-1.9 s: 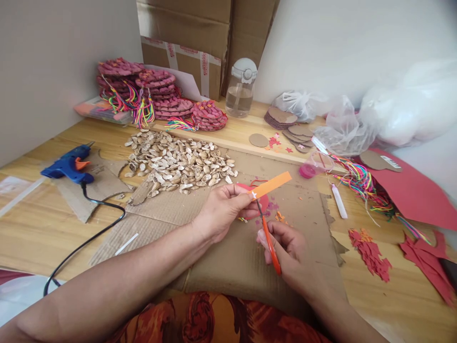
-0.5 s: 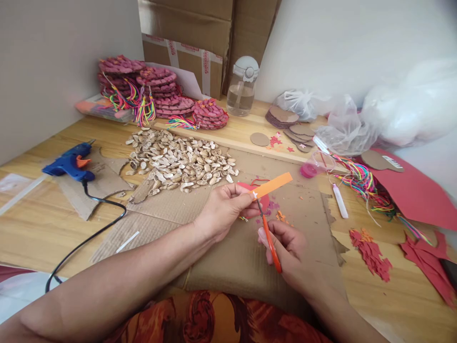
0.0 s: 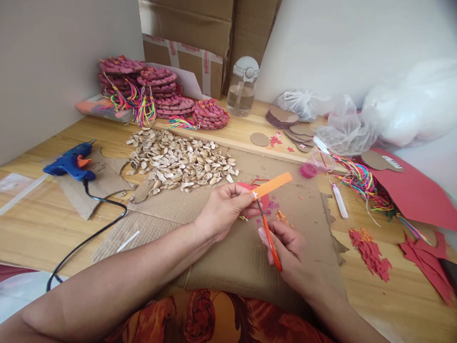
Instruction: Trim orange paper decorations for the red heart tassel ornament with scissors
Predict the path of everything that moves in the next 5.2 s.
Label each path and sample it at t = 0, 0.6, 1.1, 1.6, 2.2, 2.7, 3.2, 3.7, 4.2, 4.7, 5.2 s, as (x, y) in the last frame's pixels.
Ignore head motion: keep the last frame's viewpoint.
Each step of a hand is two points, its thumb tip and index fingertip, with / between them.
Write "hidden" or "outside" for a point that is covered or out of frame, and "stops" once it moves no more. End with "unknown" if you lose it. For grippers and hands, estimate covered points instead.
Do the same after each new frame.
orange-handled scissors: (269, 234) (271, 235) (275, 234) (272, 235) (273, 235) (284, 219) (287, 220) (283, 218) (280, 219) stops
orange paper strip: (273, 184) (273, 183) (275, 185) (278, 184) (277, 182) (277, 182) (290, 196) (287, 193) (281, 194) (278, 195) (276, 195)
small white and orange paper cutout: (255, 194) (254, 192) (254, 192) (257, 194) (256, 193) (256, 193) (267, 207) (264, 206) (265, 212) (263, 214) (263, 215)
left hand: (258, 195)/(253, 199) (256, 192)/(251, 195) (256, 192)/(250, 192) (261, 194)/(254, 198) (260, 194)/(251, 196) (259, 193)/(251, 196) (268, 209)/(262, 212) (265, 209)/(261, 212) (268, 213)/(261, 212) (267, 216)/(260, 215) (268, 217)/(260, 217)
right hand: (260, 229)/(269, 247) (259, 234)/(269, 248) (264, 232)/(272, 249) (263, 231)/(268, 246) (265, 232)/(269, 246) (268, 219)/(269, 222) (270, 213)/(268, 213) (266, 210)/(265, 212) (263, 214)/(263, 214) (262, 216)/(264, 217) (261, 218)/(264, 218)

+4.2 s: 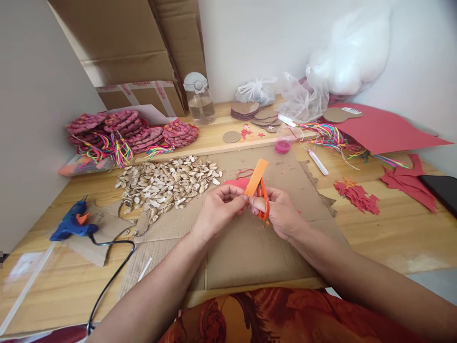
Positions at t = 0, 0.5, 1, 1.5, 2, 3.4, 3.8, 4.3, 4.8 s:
orange-handled scissors: (264, 198) (263, 199) (263, 200) (261, 196) (253, 213) stops
orange paper strip: (256, 177) (255, 179) (254, 180) (237, 167) (229, 161) (231, 161) (232, 161) (235, 163) (233, 165)
small white and orange paper cutout: (249, 197) (249, 200) (249, 201) (240, 188) (233, 183) (235, 185) stops
left hand: (251, 197)/(246, 198) (252, 200)/(246, 202) (253, 201)/(247, 203) (240, 187)/(237, 191) (232, 181)/(230, 186) (235, 183)/(232, 187) (236, 184)/(232, 188) stops
right hand: (248, 200)/(249, 200) (248, 202)/(251, 203) (248, 203)/(252, 203) (249, 198)/(251, 208) (241, 219)/(255, 223) (243, 219)/(258, 223) (243, 217)/(257, 223) (243, 210)/(253, 223) (245, 208)/(252, 222)

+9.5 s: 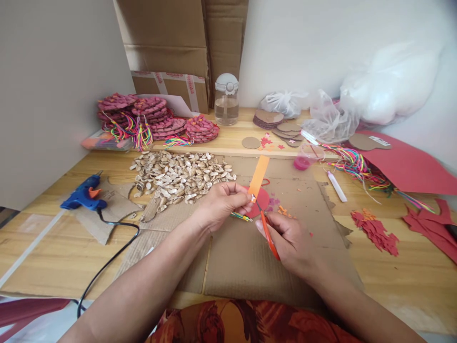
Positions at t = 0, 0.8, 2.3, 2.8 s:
orange-handled scissors: (266, 228) (264, 228) (274, 233) (304, 251)
orange paper strip: (258, 176) (259, 178) (265, 191) (305, 208)
small white and orange paper cutout: (253, 198) (250, 200) (249, 210) (281, 223)
left hand: (254, 197)/(248, 198) (251, 200)/(246, 199) (250, 211)/(248, 212) (280, 224)/(279, 225)

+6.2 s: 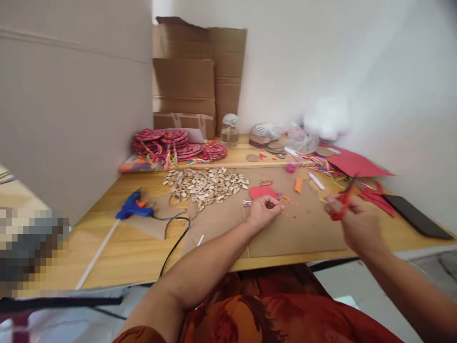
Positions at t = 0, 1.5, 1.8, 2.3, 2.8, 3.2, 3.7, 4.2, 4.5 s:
orange-handled scissors: hidden (312, 189) (289, 184) (286, 183) (282, 187) stops
small white and orange paper cutout: (280, 203) (275, 202) (273, 197) (273, 187) (273, 191) (273, 191) (273, 189) (271, 189) (270, 192)
left hand: (284, 207)/(280, 207) (277, 200)/(273, 203) (273, 195)/(270, 199) (273, 186)/(270, 189) (273, 189)/(270, 194) (274, 191)/(271, 194) (274, 191)/(271, 194) (272, 190)/(268, 194) (271, 193)/(268, 196)

